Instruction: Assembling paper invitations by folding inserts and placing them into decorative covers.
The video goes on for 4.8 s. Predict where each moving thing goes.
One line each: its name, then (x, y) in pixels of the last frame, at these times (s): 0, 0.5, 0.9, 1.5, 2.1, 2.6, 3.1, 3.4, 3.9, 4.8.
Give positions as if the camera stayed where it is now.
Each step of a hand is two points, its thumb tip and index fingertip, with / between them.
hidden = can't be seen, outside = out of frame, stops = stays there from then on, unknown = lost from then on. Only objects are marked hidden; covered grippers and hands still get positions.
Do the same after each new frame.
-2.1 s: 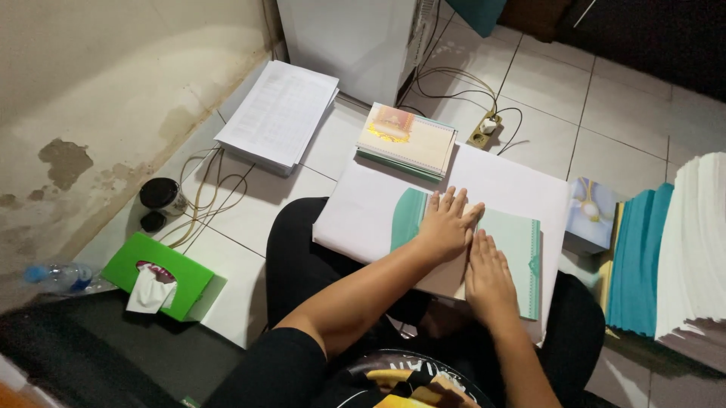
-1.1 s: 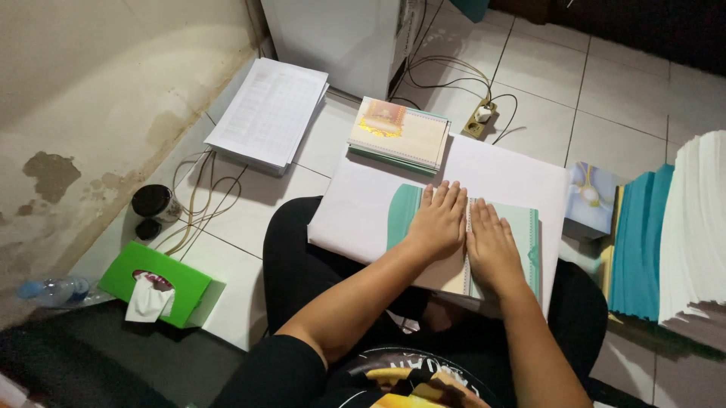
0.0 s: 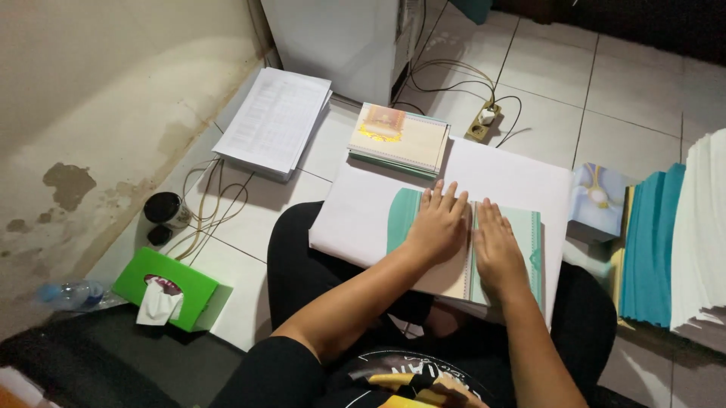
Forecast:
cream and teal invitation card: (445, 247) (429, 244) (450, 226) (434, 247) (435, 248) (436, 249) (434, 249) stops
left hand: (462, 224)/(466, 194) (449, 278)/(471, 250) (440, 195)/(436, 183) (446, 240)/(456, 209) (455, 242)/(451, 211) (450, 240)/(454, 210) (450, 242)/(453, 211) (448, 239)/(452, 209) (452, 243)/(448, 209) (443, 236)/(443, 206)
right hand: (476, 230)/(478, 204) (528, 238)/(519, 218) (501, 244)/(496, 227) (482, 252)/(477, 224) (466, 275)/(463, 242) (469, 248)/(457, 216) (467, 252)/(456, 220) (467, 253)/(456, 221) (458, 260)/(458, 231) (449, 289)/(465, 244)

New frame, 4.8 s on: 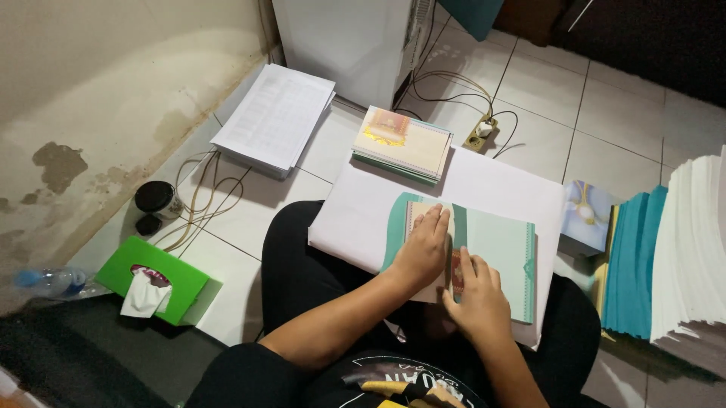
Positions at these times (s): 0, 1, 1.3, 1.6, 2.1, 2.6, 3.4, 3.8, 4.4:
left hand: (445, 242)/(446, 212) (451, 249)/(463, 241) (448, 248)/(458, 221) (452, 252)/(457, 227) (448, 243)/(447, 216) (446, 244)/(447, 214) (446, 245)/(456, 217) (451, 246)/(460, 216) (447, 240)/(467, 213)
right hand: (447, 294)/(465, 250) (470, 272)/(467, 252) (454, 279)/(463, 249) (458, 269)/(460, 239) (454, 273)/(458, 244) (452, 247)/(456, 217) (456, 268)/(460, 238) (457, 292)/(461, 259) (465, 256)/(465, 231)

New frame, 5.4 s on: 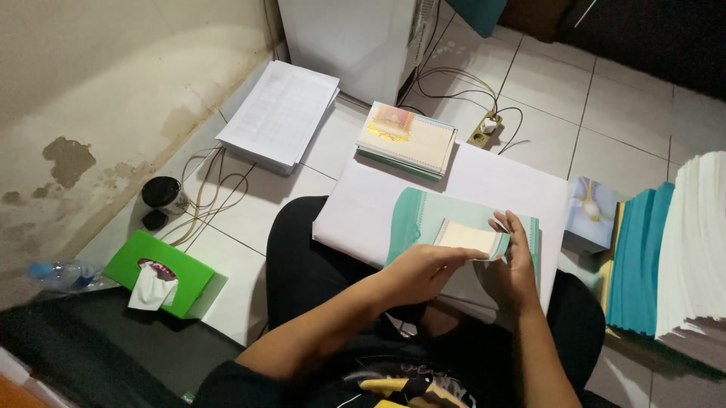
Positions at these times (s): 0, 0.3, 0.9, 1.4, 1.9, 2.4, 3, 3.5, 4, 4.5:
cream and teal invitation card: (467, 243) (475, 235) (456, 181) (403, 137) stops
cream and teal invitation card: (448, 215) (448, 215) (448, 215) (448, 215) (448, 215) (460, 242) (459, 241) (453, 241) (455, 241) (441, 242)
left hand: (454, 263)/(483, 255) (448, 227)/(461, 213) (429, 210)/(433, 208) (395, 152)/(396, 170) (472, 256)/(481, 228) (468, 256)/(473, 227) (476, 254)/(472, 231) (475, 239)/(478, 243) (458, 245)/(455, 257) (439, 214)/(429, 171)
right hand: (485, 255)/(508, 216) (497, 247)/(503, 233) (512, 232)/(505, 226) (485, 244)/(479, 238) (489, 240)/(482, 236) (520, 272)/(538, 257) (527, 267)/(511, 248) (484, 278)/(477, 257) (520, 270)/(523, 245) (465, 267)/(469, 237)

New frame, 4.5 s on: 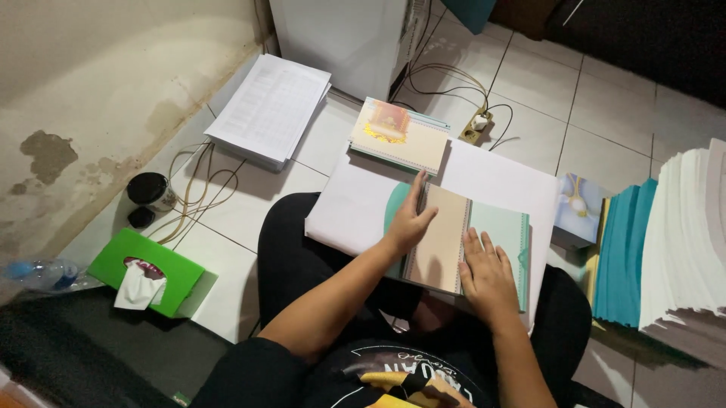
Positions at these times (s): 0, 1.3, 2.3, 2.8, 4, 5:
left hand: (434, 211)/(424, 169) (455, 231)/(464, 205) (453, 283)/(478, 247) (465, 226)/(464, 220) (446, 240)/(455, 211) (442, 236)/(445, 203)
right hand: (461, 263)/(464, 234) (468, 256)/(463, 226) (511, 250)/(507, 232) (530, 247)/(510, 237) (458, 262)/(447, 239) (457, 279)/(449, 243)

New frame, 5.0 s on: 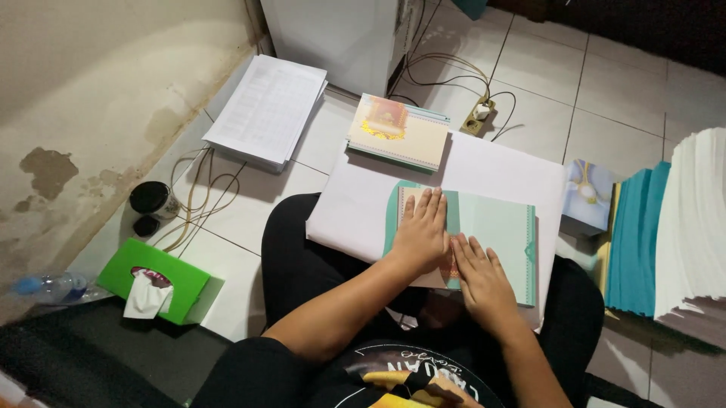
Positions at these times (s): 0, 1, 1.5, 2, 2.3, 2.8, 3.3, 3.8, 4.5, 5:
left hand: (443, 233)/(445, 199) (440, 232)/(440, 200) (434, 232)/(449, 199) (443, 239)/(463, 232) (449, 236)/(452, 235) (450, 234)/(442, 234) (443, 240)/(445, 212) (441, 223)/(435, 195) stops
right hand: (460, 277)/(451, 240) (453, 272)/(465, 244) (451, 275)/(471, 231) (481, 254)/(475, 240) (471, 240)/(461, 254) (453, 260)/(446, 240) (449, 251)/(451, 223) (451, 255)/(454, 224) (454, 267)/(455, 235) (452, 246)/(460, 219)

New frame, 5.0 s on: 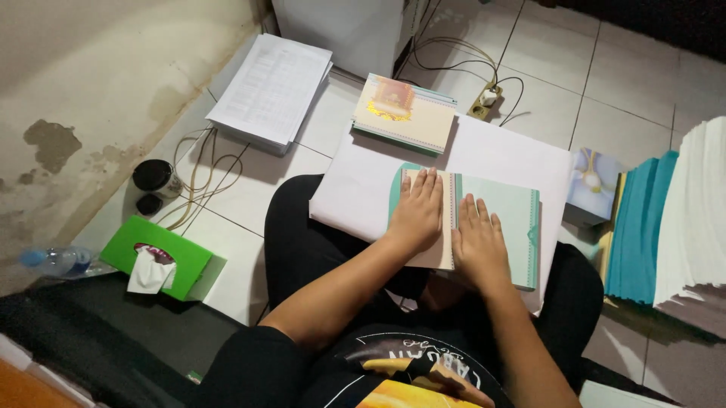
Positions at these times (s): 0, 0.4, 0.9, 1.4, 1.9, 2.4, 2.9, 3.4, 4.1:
cream and teal invitation card: (429, 220) (427, 221) (421, 138) (409, 109) stops
cream and teal invitation card: (505, 213) (505, 213) (505, 213) (505, 213) (505, 213) (506, 199) (496, 185) (464, 204) (444, 215)
left hand: (439, 206)/(439, 178) (423, 274)/(445, 229) (379, 145)/(384, 140) (384, 114)/(357, 87) (478, 234)/(485, 206) (476, 240)/(477, 210) (461, 210)/(454, 230) (446, 204)/(417, 153) (461, 215)/(464, 187)
right hand: (453, 230)/(462, 203) (470, 223)/(473, 199) (462, 228)/(479, 199) (457, 229)/(474, 201) (497, 225)/(507, 204) (524, 250)/(543, 229) (467, 267)/(469, 232) (464, 247)/(471, 216) (464, 210)/(474, 183)

